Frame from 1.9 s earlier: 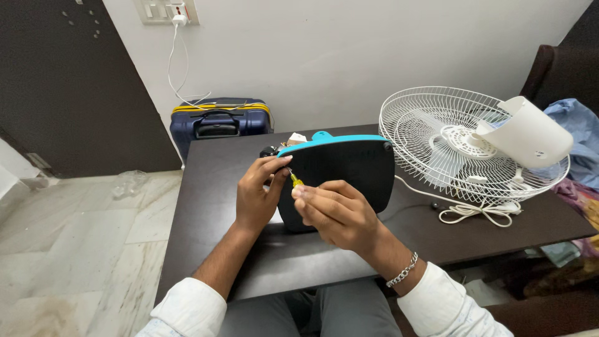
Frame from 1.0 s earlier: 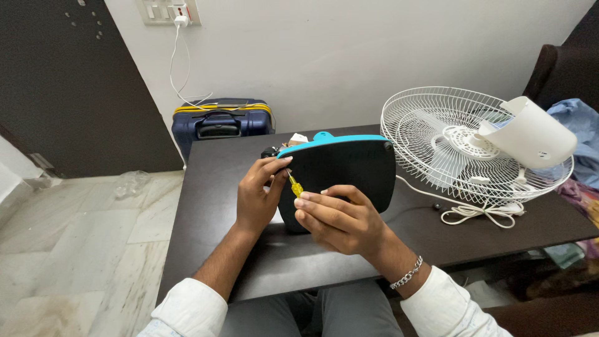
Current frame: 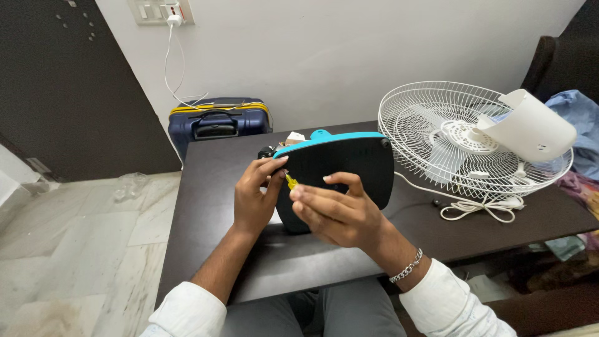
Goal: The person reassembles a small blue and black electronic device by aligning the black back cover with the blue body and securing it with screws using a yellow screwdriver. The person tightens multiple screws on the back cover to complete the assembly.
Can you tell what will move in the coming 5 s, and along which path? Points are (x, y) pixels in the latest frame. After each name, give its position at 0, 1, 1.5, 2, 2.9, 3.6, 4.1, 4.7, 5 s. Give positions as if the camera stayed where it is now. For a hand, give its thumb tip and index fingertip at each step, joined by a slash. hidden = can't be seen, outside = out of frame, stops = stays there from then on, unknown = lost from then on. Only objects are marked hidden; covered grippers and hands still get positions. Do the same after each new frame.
yellow screwdriver: (294, 186) (293, 196) (293, 187) (303, 192) (295, 189) (295, 189) (285, 203) (290, 197) (293, 198)
right hand: (297, 208)/(291, 208) (286, 218)/(277, 219) (285, 220)/(286, 208) (301, 201)/(292, 205) (295, 216)/(294, 211) (299, 220)/(291, 218) (287, 232)/(275, 224) (292, 219)/(285, 216) (292, 220)/(278, 230)

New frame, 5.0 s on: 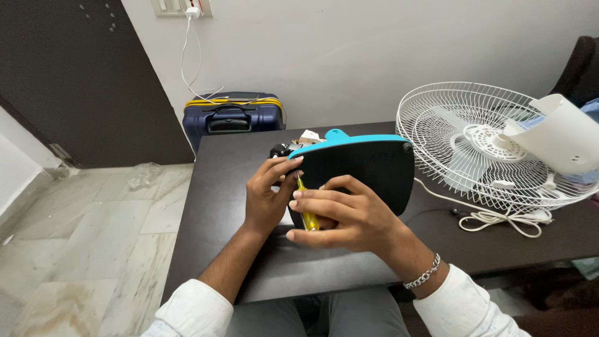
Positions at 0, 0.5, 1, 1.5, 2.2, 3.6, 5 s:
yellow screwdriver: (305, 202) (303, 191) (311, 197) (313, 190) (311, 185) (320, 189) (310, 192)
left hand: (298, 172)/(301, 158) (299, 174)/(300, 158) (299, 173)/(299, 158) (298, 173)/(299, 156) (302, 175)/(297, 146) (309, 176)/(303, 153) (299, 174)/(300, 158)
right hand: (303, 226)/(289, 235) (303, 220)/(299, 216) (302, 219)/(300, 216) (322, 212)/(323, 202) (341, 211)/(338, 204) (322, 206)/(327, 182) (314, 205)/(318, 190)

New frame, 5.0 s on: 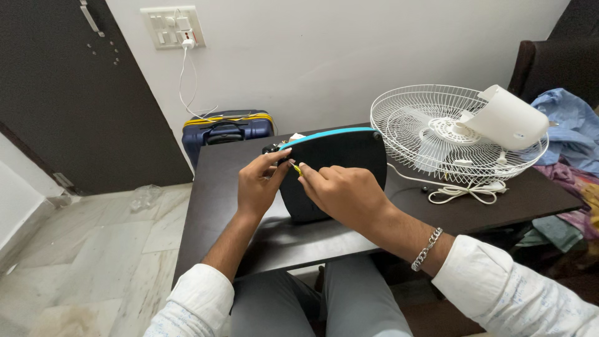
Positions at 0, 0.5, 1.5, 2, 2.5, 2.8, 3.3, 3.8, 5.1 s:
right hand: (302, 180)/(305, 168) (304, 180)/(305, 169) (297, 192)/(292, 180) (295, 191)/(286, 187) (290, 194)/(276, 190) (296, 198)/(287, 194) (304, 195)/(294, 185) (299, 190)/(288, 184) (301, 188)/(292, 183)

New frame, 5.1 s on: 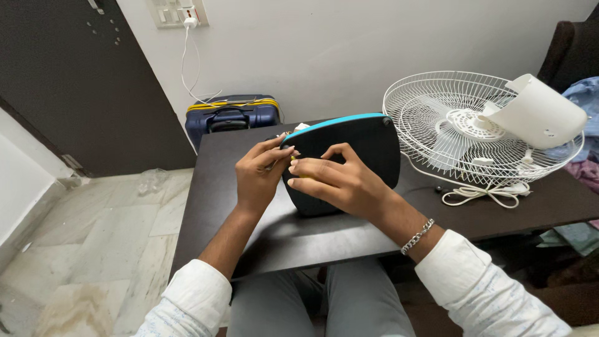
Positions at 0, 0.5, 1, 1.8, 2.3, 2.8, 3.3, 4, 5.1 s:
yellow screwdriver: (295, 162) (295, 171) (329, 172) (456, 185) (442, 182) (427, 187) (340, 209) (314, 203) (313, 199)
blue and black fan base: (342, 162) (343, 162) (339, 163) (328, 165) (329, 164) (330, 163) (340, 160) (346, 159) (345, 159)
small black rubber foot with screw: (438, 189) (438, 189) (438, 189) hidden hidden (410, 192) (323, 211) (299, 203) (298, 204)
left hand: (290, 155)/(293, 146) (290, 153)/(294, 144) (291, 150)/(286, 133) (295, 139)/(275, 117) (308, 154)/(275, 123) (276, 202)/(278, 174) (288, 200)/(288, 170) (293, 203)/(295, 173) (294, 207)/(294, 175)
right hand: (305, 187)/(294, 183) (295, 186)/(298, 180) (331, 183)/(345, 172) (439, 191)/(447, 189) (430, 192)/(441, 183) (411, 195)/(415, 187) (324, 215)/(323, 206) (303, 209)/(301, 196) (300, 205)/(301, 197)

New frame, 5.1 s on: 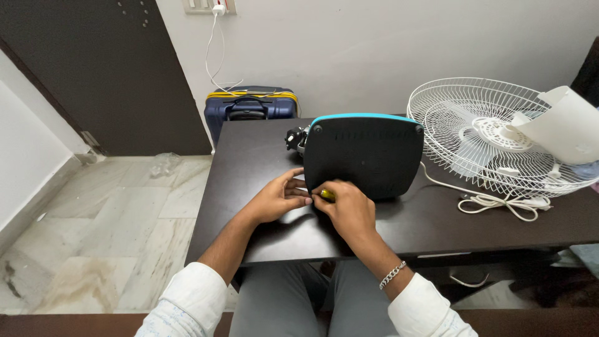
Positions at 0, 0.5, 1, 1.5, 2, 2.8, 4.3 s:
yellow screwdriver: (328, 195) (335, 192) (330, 192) (335, 195) (352, 193) (338, 226) (321, 224)
left hand: (308, 202)/(310, 169) (310, 205)/(310, 168) (309, 203)/(311, 169) (309, 202)/(311, 169) (311, 200)/(308, 170) (309, 196)/(309, 173) (312, 204)/(316, 196)
right hand: (314, 199)/(316, 191) (320, 195)/(320, 189) (317, 197)/(319, 189) (318, 197)/(323, 191) (336, 185)/(337, 183) (327, 225)/(334, 220) (307, 229)/(316, 214)

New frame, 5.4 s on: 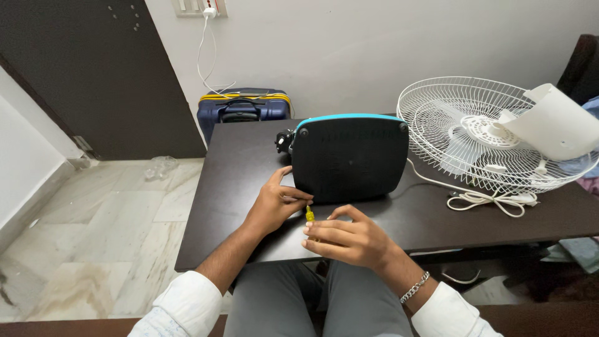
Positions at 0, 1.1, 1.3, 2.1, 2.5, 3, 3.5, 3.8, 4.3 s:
yellow screwdriver: (310, 219) (307, 220) (306, 224) (309, 219) (309, 206) (309, 215) (303, 218) (305, 222) (307, 213)
right hand: (312, 243)/(303, 242) (311, 240)/(293, 242) (306, 245)/(296, 248) (308, 234)/(293, 244) (318, 222)/(304, 225) (316, 234)/(295, 242) (308, 238)/(301, 238) (309, 228)/(293, 238) (311, 233)/(302, 235)

